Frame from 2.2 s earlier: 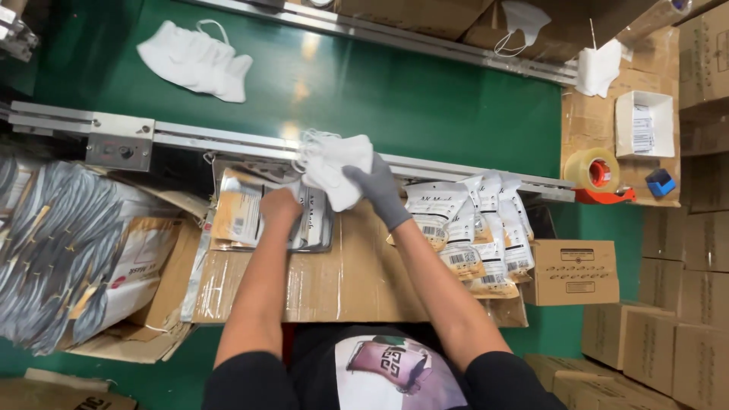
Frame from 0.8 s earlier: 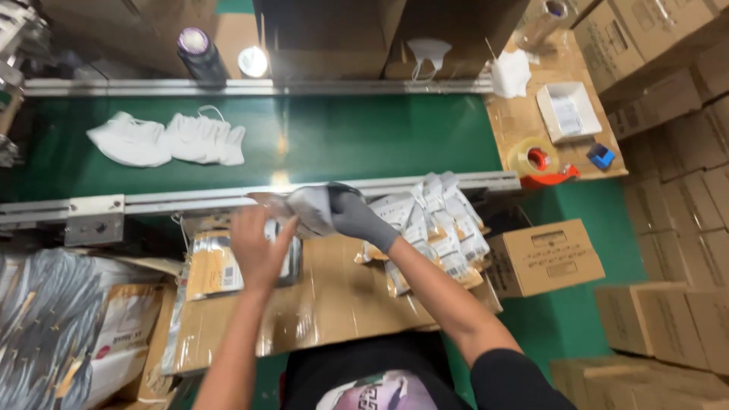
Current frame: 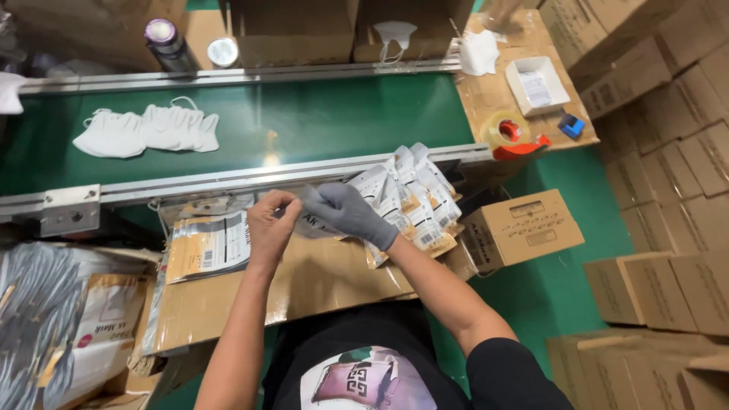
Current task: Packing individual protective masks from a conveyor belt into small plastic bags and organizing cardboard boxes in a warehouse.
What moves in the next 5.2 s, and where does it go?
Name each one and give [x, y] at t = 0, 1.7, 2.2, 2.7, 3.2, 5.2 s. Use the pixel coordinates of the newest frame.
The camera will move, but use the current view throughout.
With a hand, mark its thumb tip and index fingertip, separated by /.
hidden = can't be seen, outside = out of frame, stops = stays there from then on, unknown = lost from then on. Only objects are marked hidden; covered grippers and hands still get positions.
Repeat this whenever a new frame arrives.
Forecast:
sealed cardboard box: [522, 230] [565, 231] outside outside outside hidden
open cardboard box: hidden outside hidden hidden hidden [600, 291]
left hand: [298, 205]/[296, 206] [510, 205]/[506, 205] outside outside outside [514, 326]/[500, 312]
right hand: [309, 214]/[326, 213] [620, 251]/[626, 241] outside outside outside [559, 320]/[573, 309]

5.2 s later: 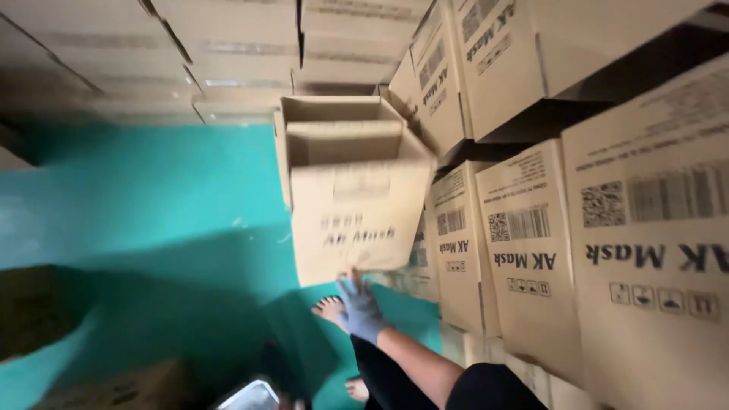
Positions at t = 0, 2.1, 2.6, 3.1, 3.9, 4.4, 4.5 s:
open cardboard box: [357, 207] [334, 326] [288, 319] [231, 309] outside outside outside
open cardboard box: [333, 112] [327, 169] [253, 238] stops
left hand: [293, 390]/[278, 371] [277, 368]/[277, 346] unknown
right hand: [338, 307]/[343, 273] [349, 216]/[359, 188] [356, 301]/[354, 277] [353, 256]/[337, 258] outside outside outside

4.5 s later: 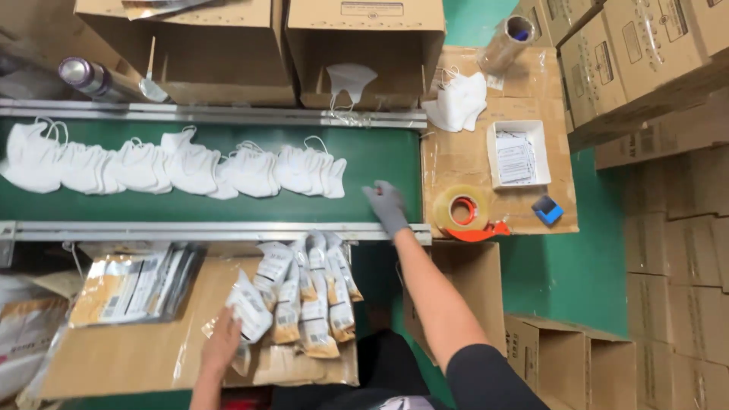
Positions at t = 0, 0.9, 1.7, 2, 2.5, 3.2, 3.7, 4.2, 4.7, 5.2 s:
AK Mask plastic bag: [246, 310] [292, 332] stops
stack of white masks: [285, 172] [284, 148] [260, 157] [175, 136] [177, 167] [198, 187] [252, 161] [143, 274] [110, 302] [143, 299]
AK Mask plastic bag: [128, 287] [128, 287] [128, 287] [128, 287] [128, 287] [128, 287] [128, 287] [123, 304] [120, 293] [155, 231]
left hand: [241, 322]/[233, 307] [256, 201]/[240, 178] [218, 160]/[208, 156] [228, 179]/[220, 162] [206, 187]/[205, 178] [233, 207]/[219, 172] [194, 274]/[193, 273] [167, 290]/[169, 288] [150, 298]/[140, 293] [144, 298]/[126, 295]
right hand: [366, 191]/[377, 184] [286, 163]/[299, 157] [292, 166]/[308, 149] [214, 168]/[237, 142] [227, 181]/[244, 155] [230, 201]/[237, 160] [258, 200]/[266, 180] [198, 264]/[209, 243] [171, 284]/[175, 275] [194, 271]/[204, 262]

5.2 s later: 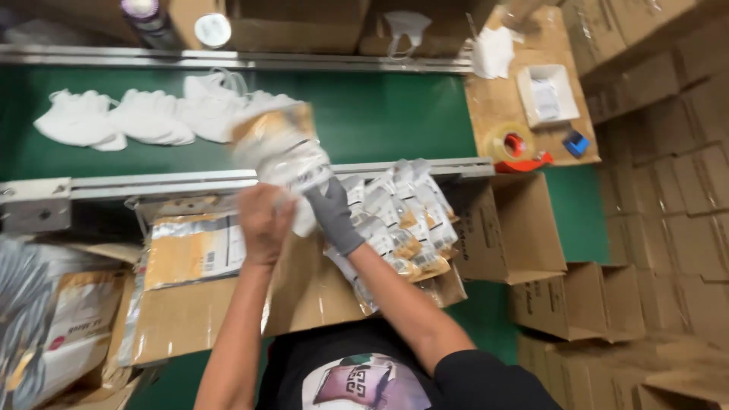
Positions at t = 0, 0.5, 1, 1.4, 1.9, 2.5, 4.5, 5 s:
stack of white masks: [298, 199] [312, 192] hidden hidden hidden hidden hidden hidden
AK Mask plastic bag: [281, 150] [299, 189] [308, 231] [297, 244] [340, 217] [341, 224] hidden hidden
bunch of filled mask bags: [396, 222] [396, 222] [396, 222] [396, 222] [392, 227] [385, 234] [534, 207] [455, 256]
left hand: [295, 201]/[284, 196] [301, 217]/[288, 210] [284, 202]/[283, 201] [277, 195]/[274, 200] [339, 243]/[324, 223] [347, 251]/[326, 229] unknown
right hand: [303, 196]/[308, 190] [307, 202]/[309, 183] [310, 215]/[316, 211] [332, 257]/[336, 260] [372, 216]/[380, 217] [400, 202]/[405, 195] [547, 207]/[553, 195] [460, 243]/[468, 238]

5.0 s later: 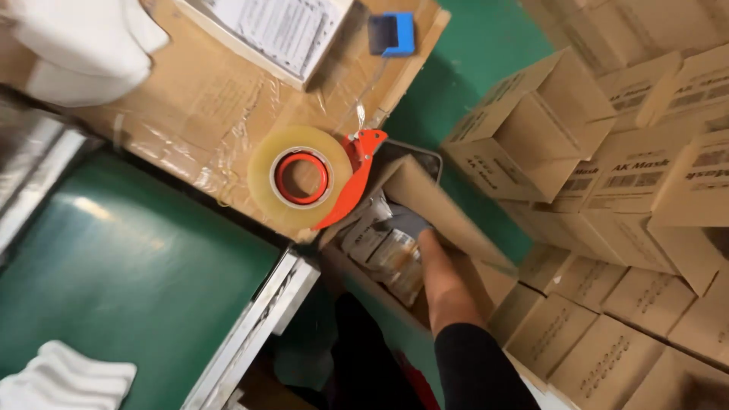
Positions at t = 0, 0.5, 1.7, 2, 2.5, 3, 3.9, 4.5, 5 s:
stack of white masks: [71, 379] [71, 379] outside outside outside outside outside outside outside
right hand: [375, 230]/[381, 203] [331, 226]/[333, 219] outside outside outside outside outside outside outside

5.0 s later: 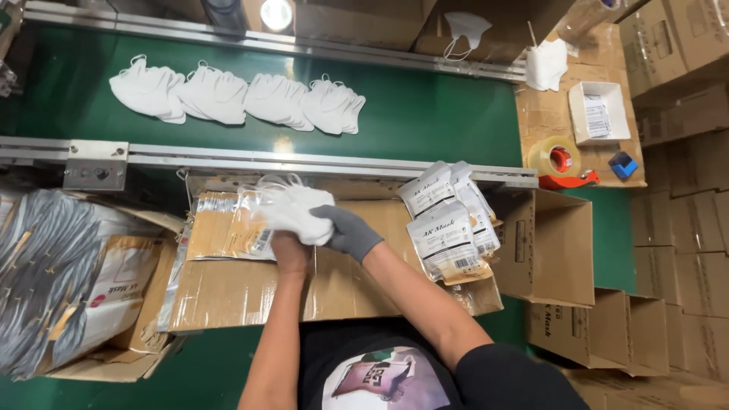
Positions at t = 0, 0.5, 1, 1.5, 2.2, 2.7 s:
stack of white masks: [294, 212] [352, 221] [374, 198] hidden hidden hidden
AK Mask plastic bag: [253, 225] [298, 196] [354, 185] [368, 224] [369, 212] [411, 193]
left hand: [312, 226]/[302, 214] [353, 202]/[351, 200] [371, 225]/[380, 239] [373, 202]/[373, 199] [378, 169]/[376, 173] [412, 231]/[397, 203]
right hand: [316, 211]/[309, 209] [349, 206]/[351, 189] [380, 205]/[380, 185] [382, 214]/[386, 210] [405, 237]/[399, 228] [437, 188]/[456, 186]

